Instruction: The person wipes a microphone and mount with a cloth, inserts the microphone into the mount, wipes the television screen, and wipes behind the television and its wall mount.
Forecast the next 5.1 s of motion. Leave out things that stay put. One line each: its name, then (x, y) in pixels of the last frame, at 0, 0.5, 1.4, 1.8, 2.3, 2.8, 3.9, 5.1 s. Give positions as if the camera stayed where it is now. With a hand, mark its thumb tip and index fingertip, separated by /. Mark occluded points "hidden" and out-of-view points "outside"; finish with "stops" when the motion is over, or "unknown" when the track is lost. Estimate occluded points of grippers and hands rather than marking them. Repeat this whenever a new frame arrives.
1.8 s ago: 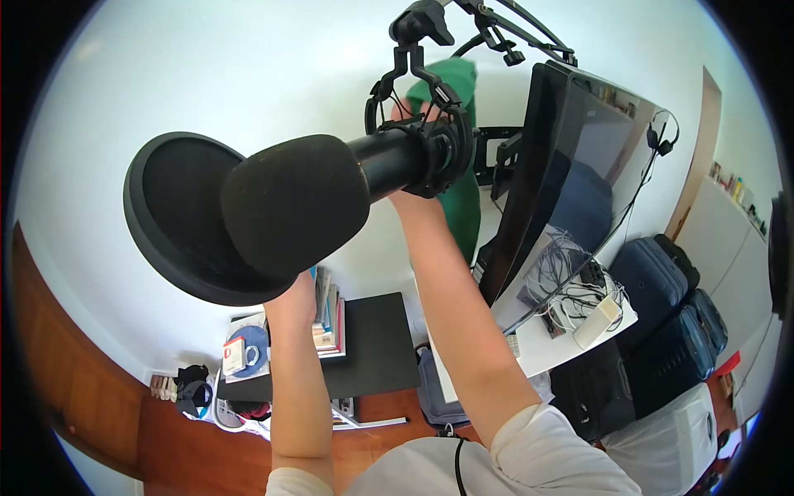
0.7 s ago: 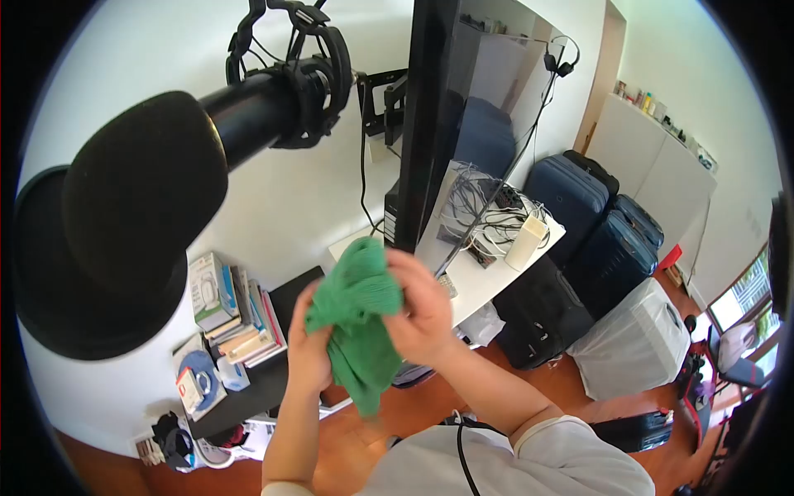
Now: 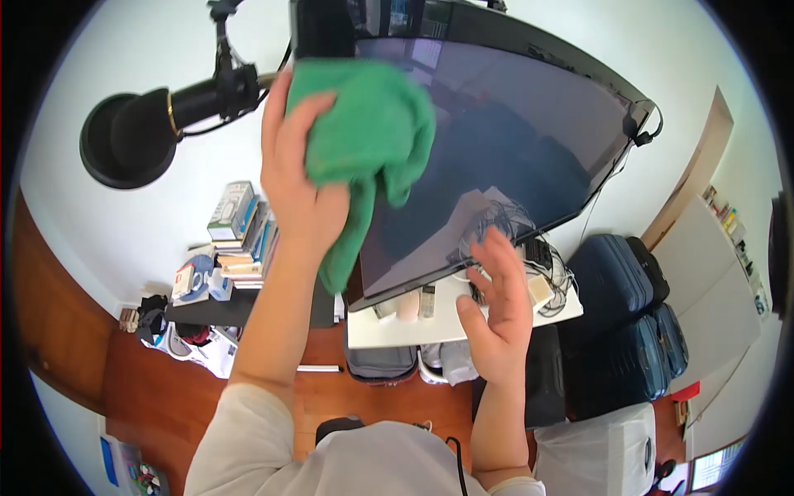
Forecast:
green cleaning cloth: (366, 139) (353, 307) (576, 83) (632, 113) (627, 115) (635, 122) (611, 121) (614, 134)
black flat-screen television: (478, 143) (478, 143) (496, 156) (489, 131) (478, 137) (445, 147) (454, 146) (453, 151)
left hand: (343, 140)/(327, 98) (348, 308)/(338, 298) (279, 239)/(272, 217) (280, 222)/(269, 221) (269, 205)/(272, 203) (265, 173)/(263, 169) (259, 142)/(265, 134) (258, 145)/(270, 139)
right hand: (460, 299)/(486, 242) (408, 305)/(395, 281) (579, 67)/(598, 43) (643, 98)/(648, 88) (640, 78)/(647, 78) (645, 83)/(646, 70) (620, 63)/(623, 66) (620, 61)/(625, 61)

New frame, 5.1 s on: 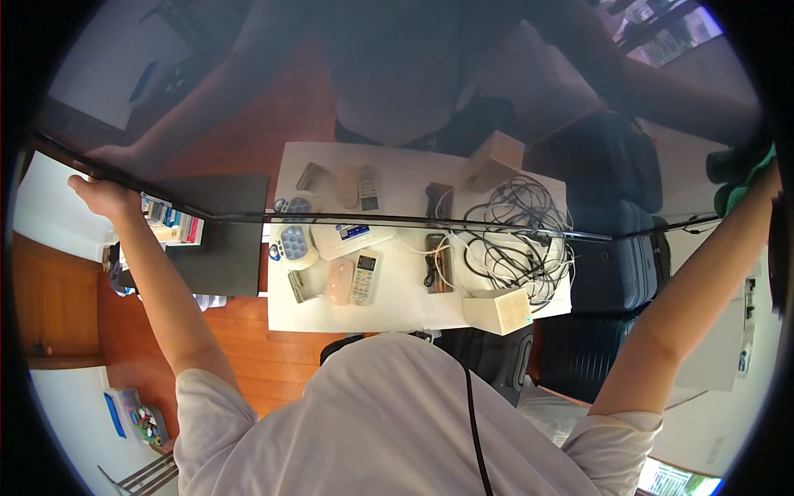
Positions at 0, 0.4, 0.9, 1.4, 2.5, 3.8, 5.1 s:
green cleaning cloth: (739, 188) (754, 186) (766, 191) (485, 237) (497, 451) (574, 462) (560, 466)
black flat-screen television: (403, 81) (397, 73) (398, 65) (403, 75) (434, 94) stops
black soft suitcase: (490, 357) (490, 357) (490, 357) (490, 357) (490, 357) (515, 370) (500, 433)
left hand: (73, 185)/(98, 142) (73, 198)/(92, 159) (76, 208)/(94, 172) (82, 211)/(101, 169) (447, 410)/(451, 404) (503, 384)/(490, 369) (493, 431)/(478, 426)

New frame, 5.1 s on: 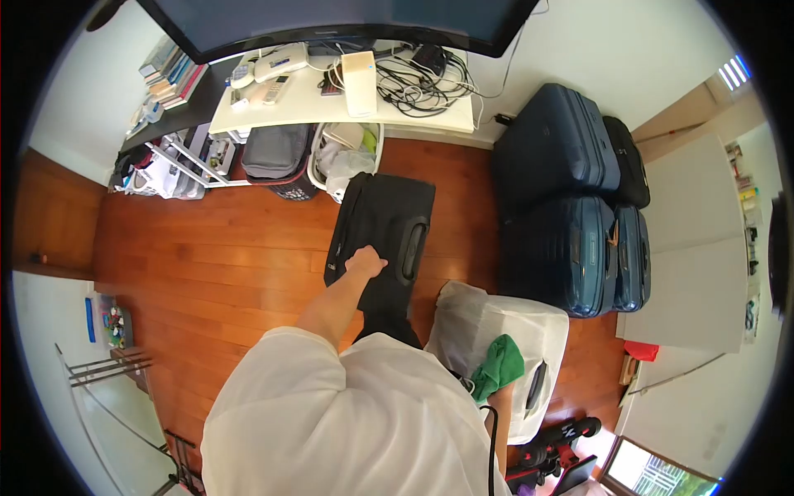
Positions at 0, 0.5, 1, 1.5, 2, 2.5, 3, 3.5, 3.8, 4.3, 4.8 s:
green cleaning cloth: (499, 367) (505, 336) (528, 327) (556, 229) (551, 100) (544, 69) (536, 28) outside outside outside outside
black soft suitcase: (382, 246) (348, 249) (300, 280) (294, 278) (316, 247) (316, 247) (316, 247) hidden hidden hidden hidden
left hand: (385, 262)/(370, 256) (358, 268)/(343, 267) (311, 278)/(304, 290) (309, 300)/(307, 305) (368, 193)/(364, 201) (450, 203)/(447, 204) (447, 171)/(446, 168) (497, 175)/(496, 178) (522, 153)/(518, 161) (559, 29)/(544, 26) outside
right hand: (510, 363)/(500, 356) (518, 332)/(505, 326) (541, 326)/(529, 317) (569, 223)/(557, 217) (559, 93)/(551, 91) (549, 56)/(542, 56) (540, 14)/(529, 14) outside outside outside outside

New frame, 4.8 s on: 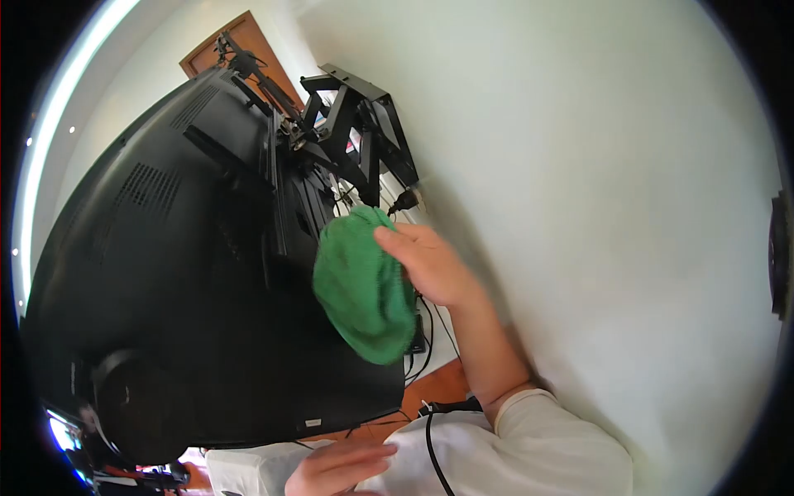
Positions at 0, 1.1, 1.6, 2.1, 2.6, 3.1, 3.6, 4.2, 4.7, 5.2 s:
green cleaning cloth: (362, 285) (295, 127) (241, 132) (377, 237) (322, 234) (342, 259) (344, 249) (349, 293) (311, 292) (308, 286)
left hand: outside/(389, 453) (327, 489)/(320, 453) (322, 469)/(323, 449) (320, 469)/(320, 452) (322, 467)/(321, 447) (323, 462)/(319, 449) (325, 462)/(324, 446) (325, 464)/(323, 449) (312, 444)/(302, 433) (335, 440)/(293, 443)
right hand: (379, 232)/(363, 253) (295, 156)/(307, 140) (245, 140)/(257, 138) (467, 185)/(403, 132) (313, 238)/(306, 209) (318, 252)/(309, 244) (348, 229)/(337, 230) (335, 334)/(331, 293) (312, 378)/(290, 298) (319, 299)/(308, 267)

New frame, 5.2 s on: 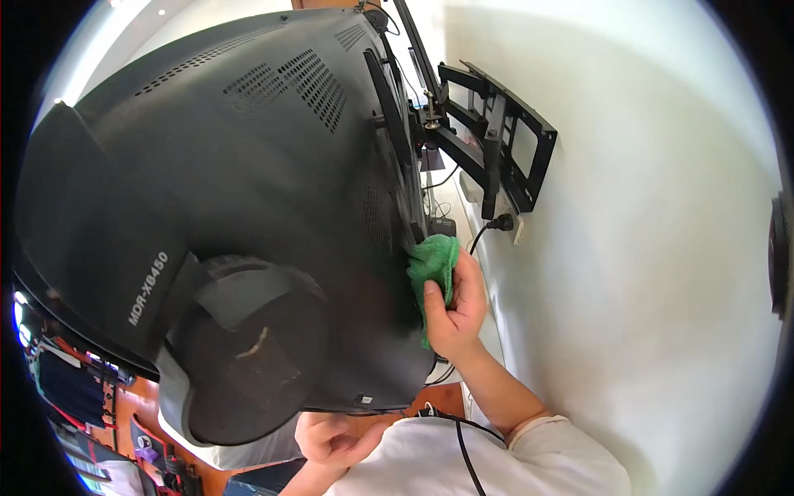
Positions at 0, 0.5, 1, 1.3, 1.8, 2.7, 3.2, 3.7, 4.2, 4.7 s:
green cleaning cloth: (434, 267) (480, 246) (431, 250) (436, 257) (460, 244) (388, 50) (384, 82) (390, 87) (402, 96) (437, 151)
left hand: (385, 425)/(349, 419) (398, 391)/(362, 364) (396, 389)/(373, 373) (398, 392)/(376, 374) (399, 392)/(374, 370) (389, 395)/(359, 369) (395, 403)/(377, 392) (398, 399)/(384, 397) (399, 395)/(384, 381) (400, 392)/(387, 376)
right hand: (437, 283)/(445, 249) (416, 252)/(465, 187) (442, 248)/(437, 195) (435, 230)/(416, 209) (459, 218)/(461, 194) (375, 33)/(379, 27) (377, 69)/(385, 73) (384, 78)/(392, 83) (390, 108)/(390, 107) (431, 141)/(427, 128)

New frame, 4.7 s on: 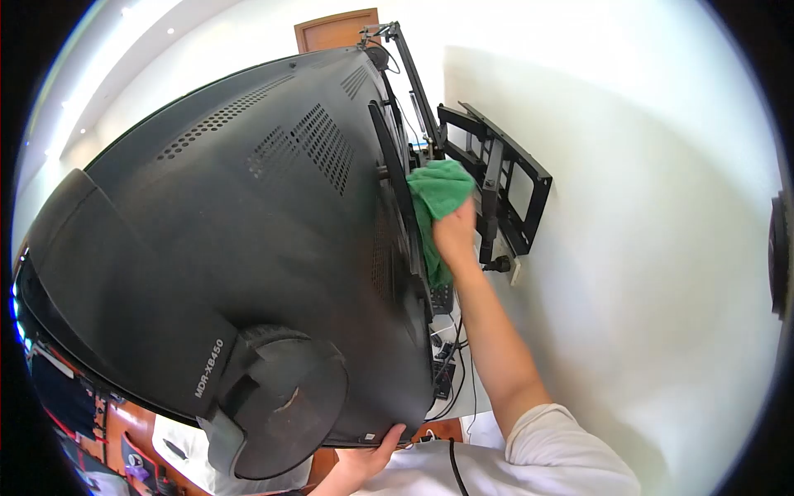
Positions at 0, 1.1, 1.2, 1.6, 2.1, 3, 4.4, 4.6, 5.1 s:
green cleaning cloth: (438, 201) (519, 144) (498, 161) (353, 165) (409, 284) (330, 275) (436, 355) (440, 357) (444, 347)
left hand: (403, 429)/(390, 414) (398, 427)/(376, 409) (399, 428)/(376, 408) (397, 464)/(305, 449) (401, 456)/(310, 443) unknown
right hand: (432, 191)/(429, 178) (586, 37)/outside (541, 20)/outside (360, 188)/(357, 143) (379, 200)/(383, 171) (319, 253)/(316, 195) (408, 310)/(416, 287) (422, 319)/(427, 297) (433, 280)/(429, 259)

